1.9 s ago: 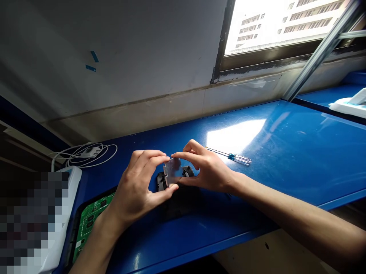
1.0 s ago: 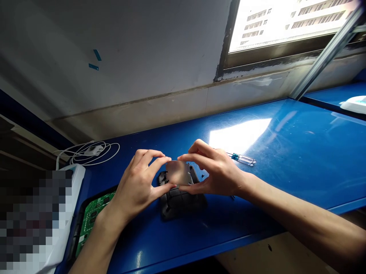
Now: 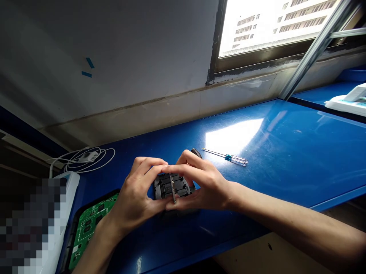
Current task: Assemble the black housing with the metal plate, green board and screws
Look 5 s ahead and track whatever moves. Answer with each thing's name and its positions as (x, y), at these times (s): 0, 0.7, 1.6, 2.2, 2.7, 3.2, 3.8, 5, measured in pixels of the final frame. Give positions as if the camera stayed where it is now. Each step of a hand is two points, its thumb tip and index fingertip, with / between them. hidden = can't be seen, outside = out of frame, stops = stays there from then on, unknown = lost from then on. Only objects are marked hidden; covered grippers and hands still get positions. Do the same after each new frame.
metal plate with yellow pad: (173, 187) (165, 186) (167, 175) (168, 175) (171, 177) (174, 186) (174, 190) (174, 190)
black and yellow screwdriver: (197, 154) (197, 154) (197, 154) (197, 154) (197, 154) (197, 154) (197, 154) (203, 159)
left hand: (172, 190)/(171, 171) (177, 194)/(168, 167) (166, 184)/(159, 162) (166, 182)/(163, 162) (170, 186)/(166, 168) (174, 196)/(171, 180) (175, 199)/(171, 183) (173, 198)/(167, 186)
right hand: (166, 206)/(161, 172) (165, 204)/(162, 164) (173, 195)/(170, 157) (172, 189)/(169, 159) (179, 162)/(178, 148) (181, 157)/(180, 157) (182, 155)/(181, 160) (195, 156)/(195, 150)

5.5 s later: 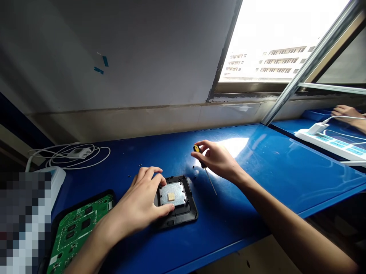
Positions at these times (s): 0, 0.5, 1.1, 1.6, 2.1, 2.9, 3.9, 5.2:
black and yellow screwdriver: (202, 161) (206, 145) (199, 151) (196, 154) stops
small black screw: (193, 168) (193, 167) (186, 180) (181, 185) stops
left hand: (171, 204)/(165, 191) (172, 203)/(165, 192) (179, 208)/(171, 187) (179, 206)/(174, 189) (179, 206)/(174, 190) (179, 207)/(174, 191) (180, 208)/(176, 189) (178, 209)/(177, 190)
right hand: (191, 152)/(194, 147) (204, 135)/(212, 127) (202, 137)/(206, 133) (198, 140)/(202, 136) stops

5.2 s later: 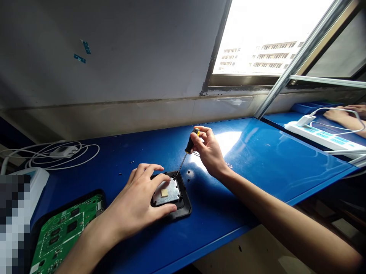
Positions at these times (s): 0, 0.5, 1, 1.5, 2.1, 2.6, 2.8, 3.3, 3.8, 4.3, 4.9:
black and yellow screwdriver: (189, 147) (189, 147) (190, 147) (189, 147) (189, 146) (189, 147) (189, 147) (190, 146) (189, 148) (175, 154) (177, 155)
right hand: (191, 132)/(194, 130) (190, 133)/(194, 130) (191, 132)/(195, 130) (191, 132)/(195, 129) (191, 132)/(195, 129) (191, 132)/(196, 129) (191, 132)/(196, 129) (191, 132)/(195, 129) (191, 135)/(195, 126) (178, 148)/(169, 130) (173, 149)/(167, 135)

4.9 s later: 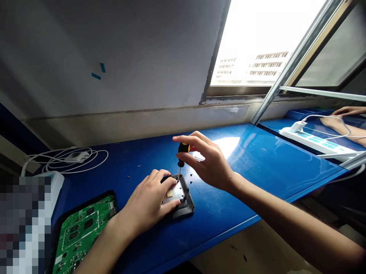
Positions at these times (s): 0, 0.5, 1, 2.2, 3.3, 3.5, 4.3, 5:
black and yellow screwdriver: (182, 158) (178, 162) (180, 161) (180, 160) (177, 164) stops
small black screw: (178, 180) (175, 183) (173, 184) (172, 186) stops
right hand: (179, 154)/(173, 141) (172, 154)/(166, 145) (172, 152)/(168, 149) (185, 150)/(172, 134) (181, 150)/(167, 142) (180, 152)/(171, 143) (175, 155)/(171, 150) (180, 152)/(168, 143)

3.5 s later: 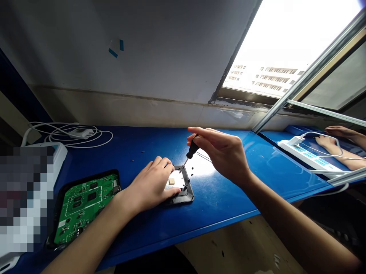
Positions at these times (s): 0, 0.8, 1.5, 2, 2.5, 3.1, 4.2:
small black screw: (180, 171) (181, 171) (181, 171) (183, 171) (184, 171) (187, 170) (189, 167)
right hand: (193, 140)/(186, 131) (187, 143)/(184, 138) (194, 141)/(183, 130) (185, 143)/(181, 138) (189, 144)/(184, 139) (189, 145)/(179, 136) (189, 146)/(187, 137)

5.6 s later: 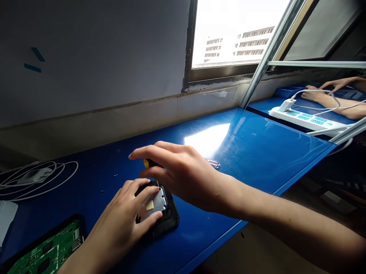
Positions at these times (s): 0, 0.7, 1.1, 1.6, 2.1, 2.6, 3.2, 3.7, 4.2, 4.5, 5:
metal plate with yellow pad: (152, 204) (152, 203) (151, 202) (151, 199) (151, 200) (150, 200) (150, 200) (151, 197) stops
black and yellow screwdriver: (150, 165) (184, 147) (182, 149) (175, 158) (172, 161) (172, 161) (174, 161) (175, 161) (175, 164) stops
small black screw: hidden (177, 176) (173, 181) (166, 197) (162, 201) (163, 202) stops
left hand: (156, 207)/(160, 190) (155, 208)/(161, 190) (156, 205)/(157, 185) (157, 205)/(158, 192) (158, 205)/(157, 199) (157, 206)/(156, 202) (158, 206)/(159, 204) (157, 206)/(165, 203) stops
right hand: (141, 173)/(128, 160) (181, 134)/(182, 124) (181, 133)/(183, 125) (176, 140)/(176, 134) (175, 142)/(174, 137) (175, 143)/(174, 138) (176, 141)/(176, 138) (176, 141)/(176, 138) (178, 144)/(177, 140) (177, 147)/(177, 142) (178, 148)/(178, 144)

